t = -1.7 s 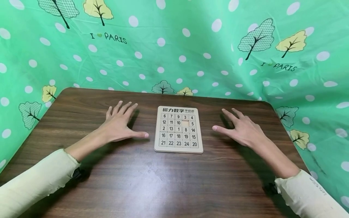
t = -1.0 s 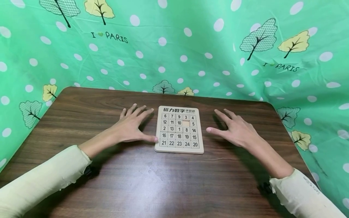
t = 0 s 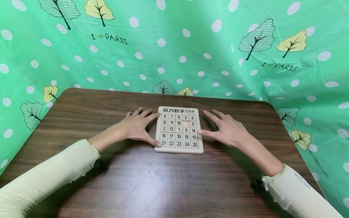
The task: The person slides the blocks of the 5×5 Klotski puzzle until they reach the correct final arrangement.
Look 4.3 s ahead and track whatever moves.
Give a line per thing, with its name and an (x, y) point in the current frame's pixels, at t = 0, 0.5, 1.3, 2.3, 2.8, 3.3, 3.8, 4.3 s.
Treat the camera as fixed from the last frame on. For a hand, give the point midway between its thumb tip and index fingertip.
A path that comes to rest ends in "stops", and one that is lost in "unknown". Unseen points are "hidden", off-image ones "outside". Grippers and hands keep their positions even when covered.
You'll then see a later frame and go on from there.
right hand: (208, 121) (198, 123) (184, 129) (192, 131) (191, 130) (191, 130) (179, 128) (182, 133)

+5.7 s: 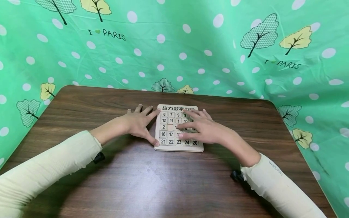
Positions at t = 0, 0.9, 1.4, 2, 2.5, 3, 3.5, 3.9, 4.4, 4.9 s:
wooden tile number 11: (171, 121) (171, 123) (171, 128) (172, 128) (172, 128) (172, 128) (172, 128) (168, 127) (164, 127) (164, 127)
wooden tile number 12: (164, 121) (164, 121) (164, 121) (166, 121) (171, 121) (172, 121) (172, 121) (172, 121) (171, 121) (172, 128)
right hand: (184, 133) (178, 131) (178, 136) (171, 129) (176, 128) (170, 134) (170, 128) (175, 132) (176, 126) (179, 133)

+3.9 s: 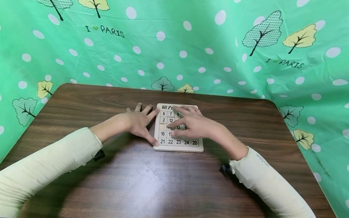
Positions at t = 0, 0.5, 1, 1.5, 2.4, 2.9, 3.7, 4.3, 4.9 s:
wooden tile number 1: (178, 121) (178, 121) (178, 121) (177, 121) (171, 120) (171, 120) (171, 121) (171, 117) (172, 114)
wooden tile number 2: (164, 120) (164, 120) (164, 120) (164, 120) (164, 120) (164, 120) (164, 120) (164, 120) (171, 121)
right hand: (175, 132) (176, 126) (179, 133) (184, 127) (185, 128) (180, 119) (181, 120) (174, 120) (179, 123)

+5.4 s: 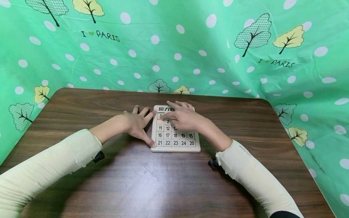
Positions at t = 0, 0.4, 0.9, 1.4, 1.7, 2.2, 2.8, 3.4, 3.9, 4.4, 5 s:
wooden tile number 1: (168, 116) (168, 116) (165, 116) (161, 116) stops
wooden tile number 9: hidden hidden (175, 122) (175, 122) (175, 122) (175, 122) (175, 122) (168, 122) stops
right hand: (171, 120) (170, 125) (172, 123) (170, 126) (174, 130) (174, 124) (180, 130) (176, 129) (181, 125) (181, 131) (187, 124)

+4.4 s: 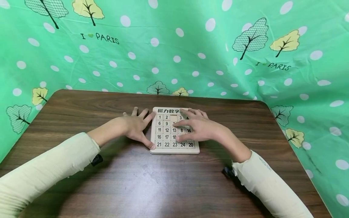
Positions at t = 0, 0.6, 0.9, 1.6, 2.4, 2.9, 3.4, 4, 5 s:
wooden tile number 5: (188, 125) (188, 125) (188, 125) (188, 125) (188, 125) (188, 121) (187, 117) stops
right hand: (180, 133) (186, 126) (181, 127) (195, 125) (191, 127) (195, 128) (195, 125) (185, 132) (191, 131)

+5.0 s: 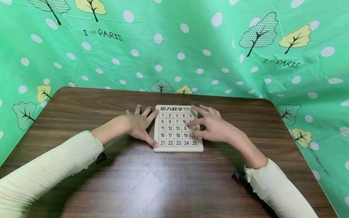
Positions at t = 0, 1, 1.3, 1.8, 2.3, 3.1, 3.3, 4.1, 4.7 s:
wooden tile number 8: (185, 128) (192, 129) (192, 128) (192, 128) (192, 128) (192, 128) hidden hidden hidden
wooden tile number 12: (170, 128) (170, 128) (170, 128) (170, 128) (170, 128) (178, 128) stops
wooden tile number 13: (178, 128) (178, 128) (178, 128) (186, 128) stops
right hand: (195, 130) (200, 132) (190, 132) (196, 132) (183, 132) (185, 129) (182, 127) (187, 127) (185, 127)

